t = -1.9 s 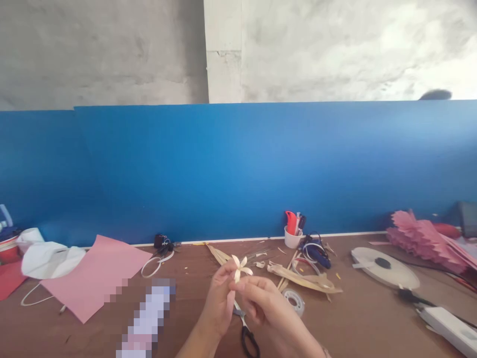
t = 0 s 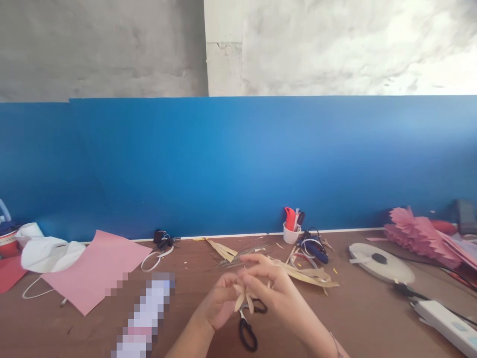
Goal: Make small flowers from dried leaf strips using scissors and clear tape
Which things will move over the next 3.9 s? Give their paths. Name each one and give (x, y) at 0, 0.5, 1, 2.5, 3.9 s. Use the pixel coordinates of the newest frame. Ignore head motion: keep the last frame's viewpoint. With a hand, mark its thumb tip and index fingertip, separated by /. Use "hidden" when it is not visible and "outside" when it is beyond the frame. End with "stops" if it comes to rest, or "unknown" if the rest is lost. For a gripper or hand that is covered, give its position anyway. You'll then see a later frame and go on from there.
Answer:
small dried-leaf flower: (244, 295) (238, 276) (239, 277) (238, 271) (243, 271)
left hand: (244, 292)/(245, 293) (241, 276)/(243, 272) (239, 277)/(241, 275) (241, 275)/(244, 269) (245, 275)/(244, 272)
right hand: (246, 276)/(244, 288) (241, 286)/(251, 298) (247, 271)/(253, 286) (238, 274)/(241, 272) (243, 274)/(248, 277)

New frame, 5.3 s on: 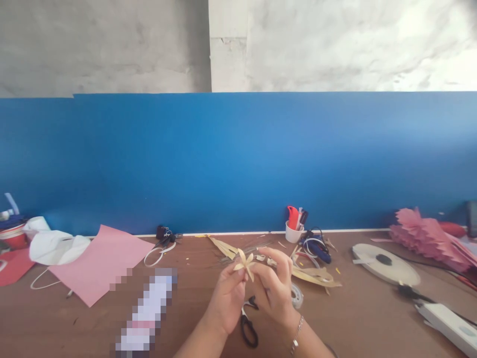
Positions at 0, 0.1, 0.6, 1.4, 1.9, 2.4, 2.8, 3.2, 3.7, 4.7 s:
small dried-leaf flower: (245, 265) (245, 264) (246, 265) (241, 266) (243, 274) (243, 275) (244, 273) (278, 240) (293, 231) (299, 229)
left hand: (246, 268)/(247, 270) (247, 268)/(247, 272) (246, 268)/(248, 272) (242, 268)/(245, 268) (246, 274)/(244, 273) (245, 270)/(242, 280) (250, 271)/(245, 281) (228, 251)/(232, 259) (251, 263)/(250, 262) (258, 264)/(256, 256)
right hand: (260, 269)/(250, 271) (261, 270)/(251, 272) (257, 268)/(260, 263) (253, 273)/(253, 267) (245, 278)/(245, 278) (246, 278)/(245, 280) (243, 274)/(245, 280) (274, 244)/(274, 250) (291, 234)/(293, 243) (297, 232)/(298, 240)

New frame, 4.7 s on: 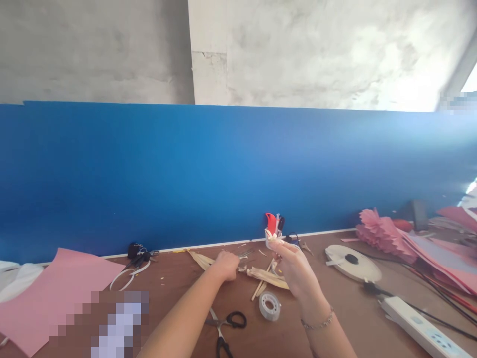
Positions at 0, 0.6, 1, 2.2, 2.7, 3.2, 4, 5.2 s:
small dried-leaf flower: (273, 237) (273, 236) (271, 238) (256, 247) (258, 248) (257, 248) (255, 249) (252, 259)
left hand: (239, 275)/(239, 266) (226, 259)/(225, 252) (225, 253)/(224, 246) (250, 265)/(253, 259) (252, 267)/(256, 263) (252, 268)/(255, 263) (252, 268)/(255, 262) (247, 263)/(248, 270)
right hand: (270, 240)/(272, 248) (270, 241)/(267, 242) (266, 242)/(265, 243) (256, 252)/(254, 257) (254, 253)/(255, 255) (256, 253)/(256, 257) (252, 255)/(251, 260) (250, 264)/(252, 273)

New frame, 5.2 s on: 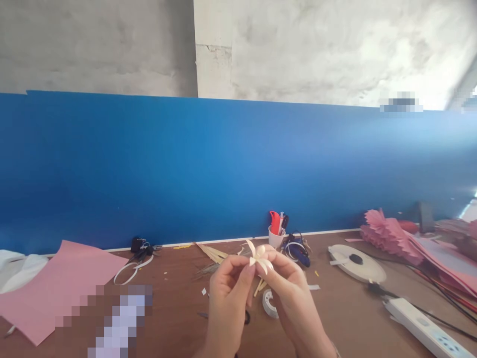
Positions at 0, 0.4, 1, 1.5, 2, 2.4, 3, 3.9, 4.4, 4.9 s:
small dried-leaf flower: (258, 257) (241, 240) (244, 265) (243, 265) (251, 292) (251, 298) (241, 278) (235, 275) (227, 271) (227, 266)
left hand: (253, 260)/(254, 268) (239, 243)/(244, 255) (238, 263)/(238, 268) (239, 263)/(237, 269) (255, 286)/(250, 288) (254, 288)/(251, 295) (241, 275)/(236, 283) (230, 272)/(228, 283) (227, 265)/(223, 279) (228, 261)/(225, 274)
right hand: (257, 262)/(259, 271) (247, 266)/(242, 252) (247, 279)/(258, 293) (241, 285)/(251, 296) (254, 285)/(244, 278) (242, 284)/(247, 292) (253, 267)/(240, 243) (240, 277)/(238, 272) (228, 281)/(239, 300) (233, 272)/(237, 292)

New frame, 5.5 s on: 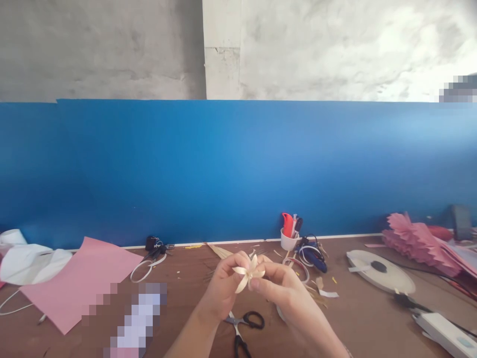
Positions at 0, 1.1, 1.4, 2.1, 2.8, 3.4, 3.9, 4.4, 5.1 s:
small dried-leaf flower: (249, 273) (249, 276) (248, 267) (235, 253) (240, 259) (242, 262) (249, 265) (251, 276) (232, 264)
roll of clear tape: (282, 312) (282, 312) (282, 312) (273, 275) (258, 254) (263, 259) (266, 258) (267, 265) (262, 262)
left hand: (247, 270)/(245, 281) (251, 271)/(248, 281) (251, 271)/(246, 268) (236, 257)/(236, 253) (244, 262)/(247, 259) (243, 264)/(245, 264) (250, 267)/(247, 267) (252, 275)/(251, 286) (237, 265)/(238, 268)
right hand: (248, 278)/(254, 289) (256, 260)/(261, 279) (280, 248)/(270, 256) (277, 278)/(271, 282) (267, 271)/(260, 268) (262, 255)/(258, 253) (250, 271)/(263, 238) (251, 275)/(260, 240) (263, 268)/(260, 260)

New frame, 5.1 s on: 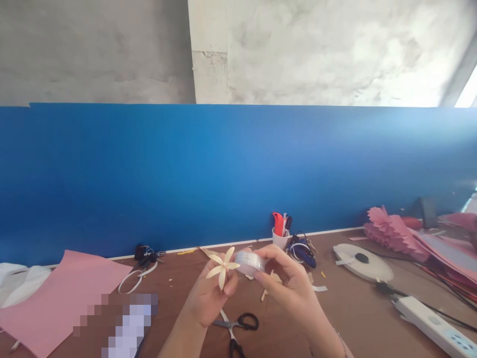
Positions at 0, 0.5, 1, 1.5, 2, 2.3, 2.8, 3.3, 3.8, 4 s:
small dried-leaf flower: (224, 266) (226, 270) (222, 254) (225, 260) (221, 255) (222, 253) (222, 254) (222, 254) (223, 256) (218, 250)
roll of clear tape: (250, 264) (248, 272) (245, 267) (248, 269) (245, 268) (244, 265) (242, 265) (242, 265) (243, 265) (240, 263)
left hand: (229, 268)/(230, 271) (231, 274)/(233, 270) (226, 262)/(229, 263) (229, 266)/(233, 267) (226, 262)/(228, 263) (228, 261)/(230, 262) (227, 258)/(230, 262) (226, 259)/(227, 262) (228, 260)/(229, 263) (225, 256)/(227, 260)
right hand: (255, 268)/(252, 260) (255, 271)/(256, 281) (254, 275)/(247, 285) (248, 266)/(247, 287) (250, 273)/(242, 279) (253, 276)/(244, 282) (251, 270)/(245, 280) (252, 266)/(247, 281) (252, 270)/(247, 280) (248, 272)/(241, 274)

